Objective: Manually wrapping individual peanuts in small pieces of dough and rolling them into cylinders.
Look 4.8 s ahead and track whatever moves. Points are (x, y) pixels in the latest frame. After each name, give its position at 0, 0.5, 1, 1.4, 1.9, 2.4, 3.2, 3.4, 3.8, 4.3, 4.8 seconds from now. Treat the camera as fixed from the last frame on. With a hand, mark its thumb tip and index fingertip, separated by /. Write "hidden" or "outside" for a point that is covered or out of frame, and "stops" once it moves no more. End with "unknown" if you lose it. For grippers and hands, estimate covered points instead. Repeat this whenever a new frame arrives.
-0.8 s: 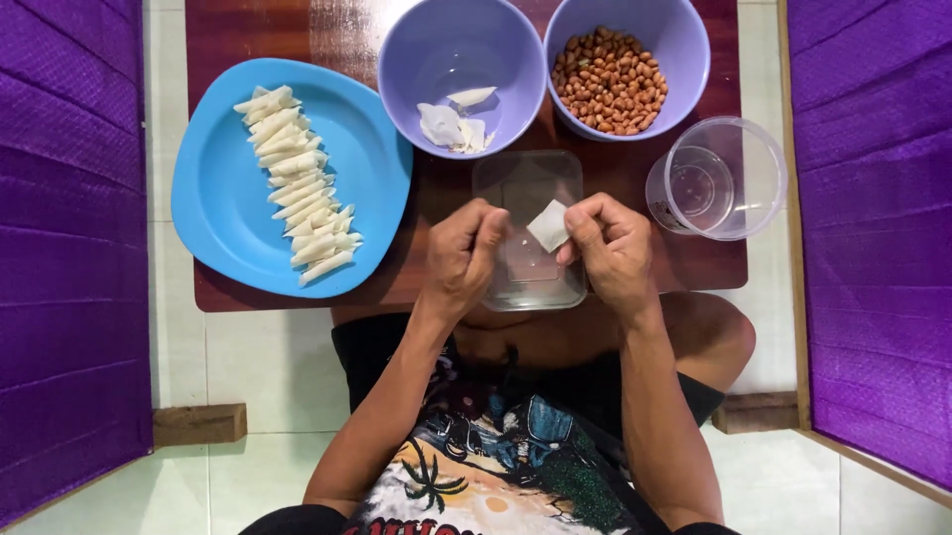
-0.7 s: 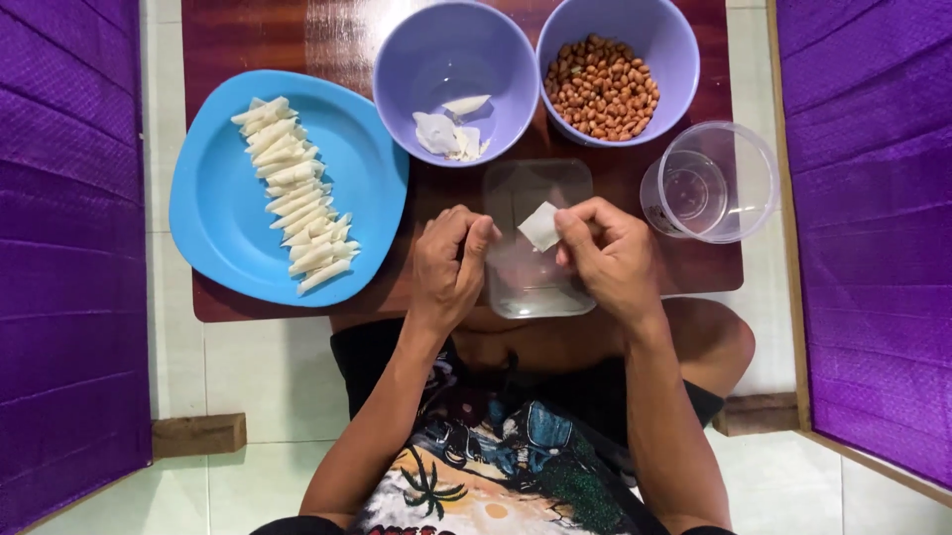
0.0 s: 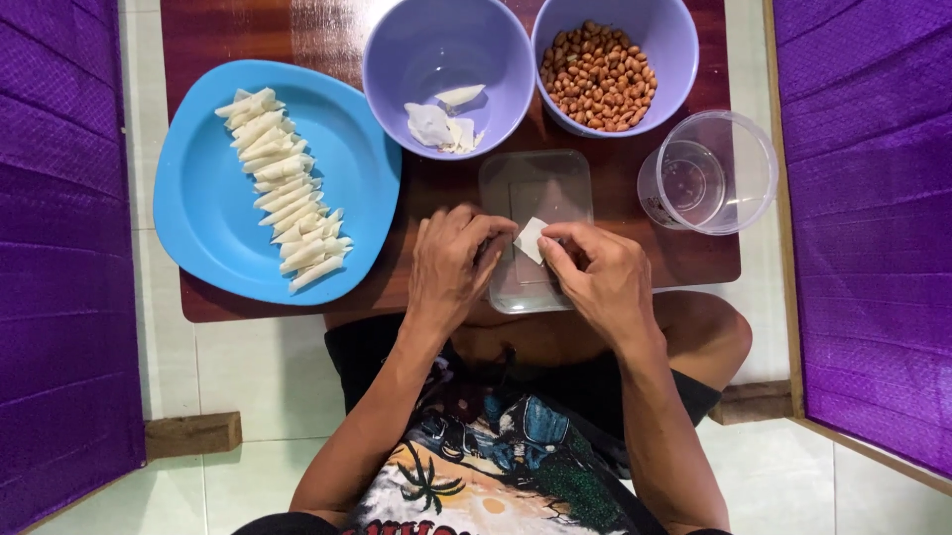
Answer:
small white square of dough wrapper: (531, 239) (524, 257) (524, 257) (524, 257) (524, 257) (524, 257) (556, 239) (555, 232) (555, 232) (548, 229) (546, 228)
left hand: (508, 236)/(510, 231) (539, 154)/(543, 120) (547, 157)/(552, 146) (548, 152)/(553, 141) (543, 156)/(556, 144) (546, 154)/(555, 143) (540, 258)/(547, 254) (543, 250)/(543, 250) stops
right hand: (545, 243)/(541, 236) (597, 119)/(586, 98) (573, 126)/(557, 96) (645, 82)/(629, 75) (593, 102)/(591, 97) (581, 97)/(594, 94) (563, 268)/(554, 262) (557, 257)/(553, 252) stops

